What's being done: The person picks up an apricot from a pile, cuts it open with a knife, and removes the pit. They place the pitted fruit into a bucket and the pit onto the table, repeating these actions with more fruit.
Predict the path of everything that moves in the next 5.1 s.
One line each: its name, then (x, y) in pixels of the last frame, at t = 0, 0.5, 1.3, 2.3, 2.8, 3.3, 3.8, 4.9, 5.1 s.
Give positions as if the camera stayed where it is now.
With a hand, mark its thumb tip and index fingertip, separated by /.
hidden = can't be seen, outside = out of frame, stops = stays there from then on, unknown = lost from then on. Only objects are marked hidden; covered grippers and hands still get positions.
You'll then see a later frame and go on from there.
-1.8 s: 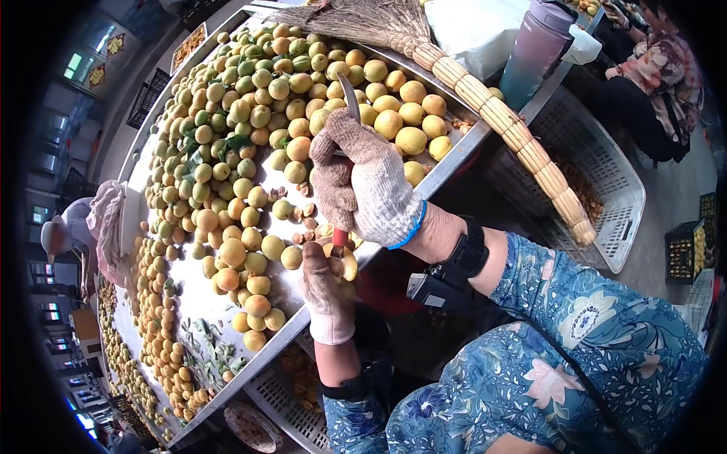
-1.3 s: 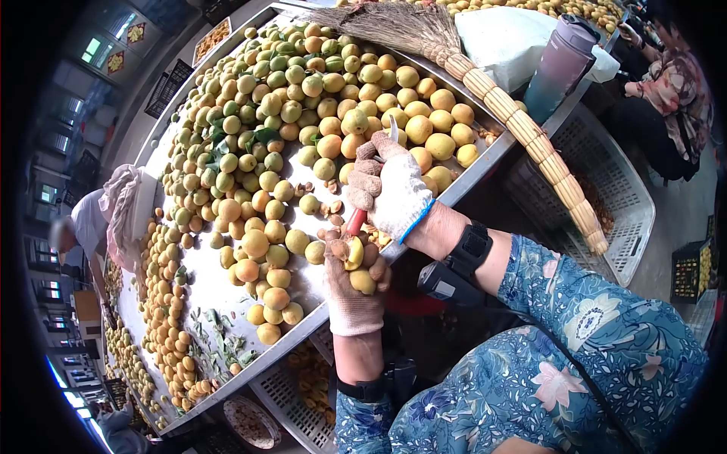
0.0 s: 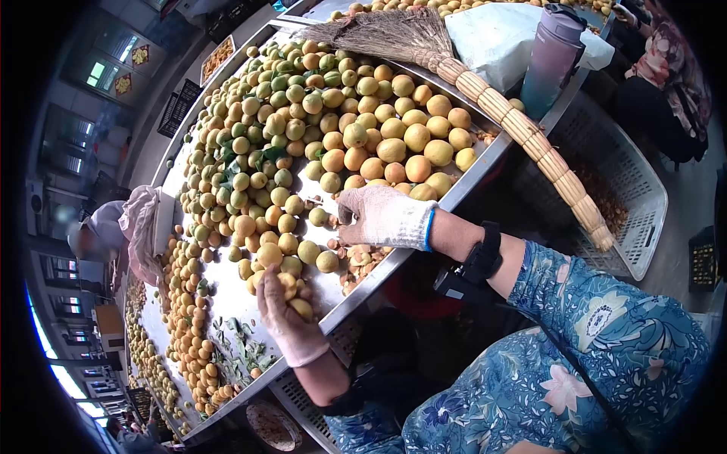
red-handled curved knife: hidden (382, 193) (348, 228) (331, 278) (335, 268) (329, 271) (327, 273) (345, 281) (347, 272)
green apricot: (327, 262) (327, 262) (337, 261) (303, 286) (301, 266) (299, 268) (304, 270) (326, 275) (337, 271)
left hand: (265, 275)/(276, 267) (318, 303)/(293, 277) (305, 258)/(331, 243) (287, 279)/(289, 262) (280, 279)/(290, 249) (301, 274)/(288, 260) (304, 274)/(296, 255) (330, 263)/(332, 262) (348, 262)/(343, 263)
right hand: (339, 238)/(350, 220) (361, 175)/(363, 184) (354, 245)/(341, 196) (330, 312)/(323, 296) (334, 282)/(331, 232) (327, 283)/(326, 237) (333, 288)/(326, 246) (355, 288)/(351, 265) (356, 278)/(352, 272)

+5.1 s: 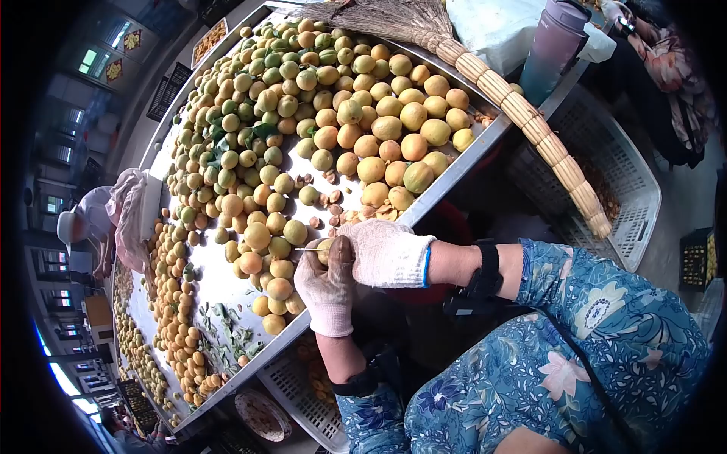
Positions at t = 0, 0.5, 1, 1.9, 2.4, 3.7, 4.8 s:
red-handled curved knife: (338, 252) (361, 240) (357, 208) (397, 178) (382, 168) (414, 137) (359, 161)
green apricot: (328, 251) (327, 245) (306, 264) (381, 270) (380, 276) (303, 225) hidden
left hand: (340, 241)/(334, 242) (311, 257)/(317, 230) (276, 250)/(305, 240) (345, 241)/(352, 219) (357, 245)/(377, 249) (309, 217)/(300, 225) (307, 245)/(287, 229)
right hand: (348, 258)/(345, 252) (359, 272)/(372, 267) (335, 221)/(330, 202) (351, 199)/(342, 193) (368, 128)/(363, 168) (391, 99)/(392, 116) (354, 178)/(343, 172)

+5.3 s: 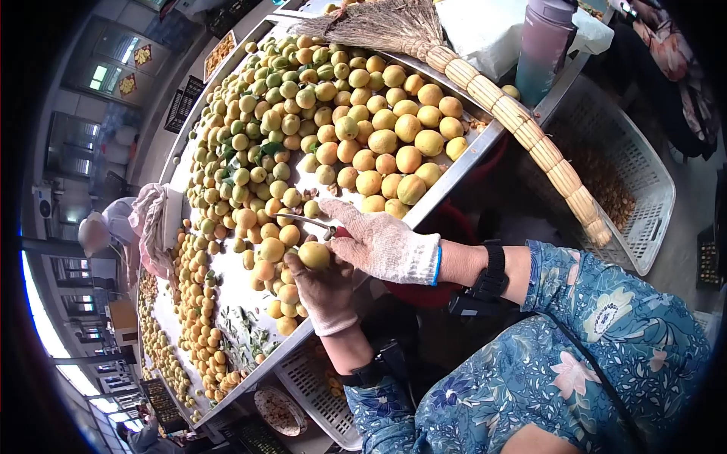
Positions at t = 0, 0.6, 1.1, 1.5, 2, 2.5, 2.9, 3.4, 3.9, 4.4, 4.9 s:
red-handled curved knife: (334, 230) (326, 261) (322, 248) (322, 260) (333, 263) (330, 275) (325, 279) (304, 253) (312, 232) (314, 233) (325, 246)
yellow-green apricot: (314, 257) (283, 272) (309, 260) (317, 268) (319, 275) (297, 275) (292, 278) (283, 281) (291, 278) (295, 275) (313, 278)
left hand: (277, 257)/(306, 235) (264, 276)/(278, 248) (285, 265)/(313, 233) (293, 261)/(316, 235) (291, 271)/(314, 261) (270, 275)/(288, 258) (258, 279)/(293, 260) (288, 269)/(293, 255) (297, 267)/(292, 258) (310, 263)/(299, 257) (326, 261)/(319, 263)
right hand: (335, 241)/(320, 201) (329, 273)/(325, 255) (327, 260)/(310, 214) (337, 269)/(320, 225) (336, 277)/(318, 245) (321, 289)/(315, 239) (329, 294)/(320, 252) (323, 277)/(311, 249) (346, 260)/(326, 236) (345, 264)/(331, 242) (350, 273)/(339, 256)

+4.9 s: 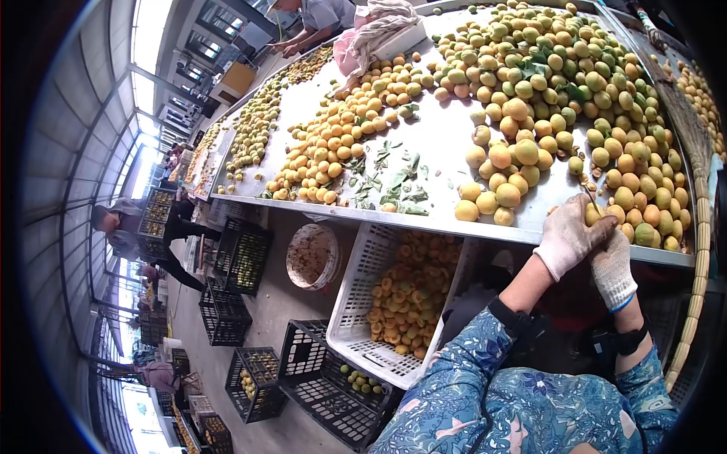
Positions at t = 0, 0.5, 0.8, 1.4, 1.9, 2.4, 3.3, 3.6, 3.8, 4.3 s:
red-handled curved knife: (593, 202) (606, 221) (613, 210) (606, 221) (637, 201) (692, 215) (650, 217) (666, 210) (667, 210) (677, 213)
yellow-green apricot: (593, 215) (603, 227) (604, 224) (573, 197) (582, 210) (608, 249) (596, 260) (584, 204) (579, 194) (577, 199)
left hand: (610, 215)/(585, 207) (616, 240)/(597, 219) (608, 229)/(601, 199) (569, 187)/(571, 172) (578, 182)/(584, 182) (610, 208)/(609, 230) (602, 217)/(598, 231) (591, 197)/(590, 190) (587, 195)/(586, 186) (595, 197)/(585, 195)
right hand: (588, 237)/(591, 218) (592, 242)/(592, 217) (600, 232)/(604, 211) (597, 224)/(602, 201) (634, 195)/(627, 181) (685, 203)/(681, 195) (667, 184)/(664, 199) (681, 184)/(675, 195) (682, 184)/(676, 195) (691, 188)/(684, 195)

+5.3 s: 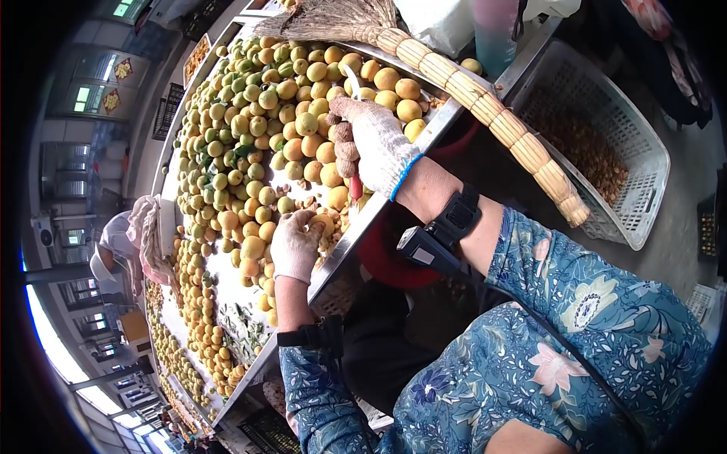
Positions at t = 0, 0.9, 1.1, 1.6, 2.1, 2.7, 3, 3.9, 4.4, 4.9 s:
red-handled curved knife: (354, 142) (328, 178) (313, 189) (289, 222) (294, 244) (297, 243) (303, 247) (296, 250) (303, 260) (304, 267)
yellow-orange apricot: (271, 287) (271, 287) (271, 287) (263, 274) (292, 249) (292, 255) (287, 259) (276, 255) (276, 259) (274, 261)
left hand: (319, 227)/(309, 214) (267, 341)/(253, 337) (272, 291)/(251, 288) (255, 282)/(247, 255) (261, 254)/(287, 222) (269, 261)/(280, 238) (273, 262)/(280, 245) (257, 269)/(263, 243) (257, 275)/(273, 243) (250, 273)/(287, 251)
right hand: (334, 101)/(339, 122) (307, 157)/(305, 160) (291, 172)/(287, 173) (291, 245)/(285, 224) (299, 255)/(284, 217) (305, 257)/(289, 216) (308, 257)/(292, 211) (298, 262)/(288, 215) (301, 270)/(299, 228) (310, 274)/(297, 232)

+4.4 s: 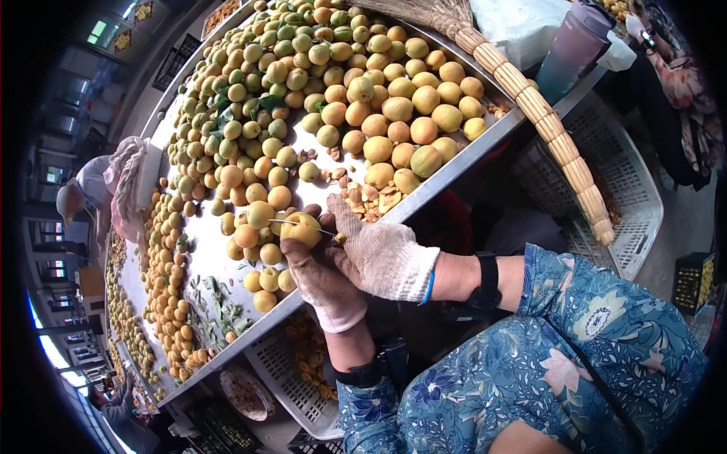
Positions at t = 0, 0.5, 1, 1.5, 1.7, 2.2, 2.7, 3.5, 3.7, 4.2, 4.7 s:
red-handled curved knife: (337, 237) (331, 246) (339, 241) (350, 226) (352, 222) (354, 215) (351, 244) (349, 216) (353, 199) (367, 220) (368, 214)
yellow-orange apricot: (300, 230) (295, 233) (331, 216) (345, 222) (351, 215) (342, 217) (331, 224) (281, 243) (315, 232) (328, 229) (322, 231)
left hand: (278, 246)/(300, 210) (266, 242)/(315, 224) (309, 230)/(305, 220) (358, 233)/(329, 214) (361, 228)/(333, 209) (337, 232)/(314, 213) (324, 232)/(303, 208) (275, 239)/(259, 235) (319, 233)/(302, 218) (304, 232)/(299, 212) (313, 228)/(305, 214)
right hand: (334, 249)/(338, 200) (338, 256)/(331, 204) (340, 255)/(322, 205) (349, 252)/(331, 226) (356, 258)/(339, 237) (393, 231)/(386, 231) (347, 264)/(359, 264) (324, 232)/(326, 181) (328, 217)/(342, 163) (333, 209)/(330, 219) (334, 205)/(332, 215)

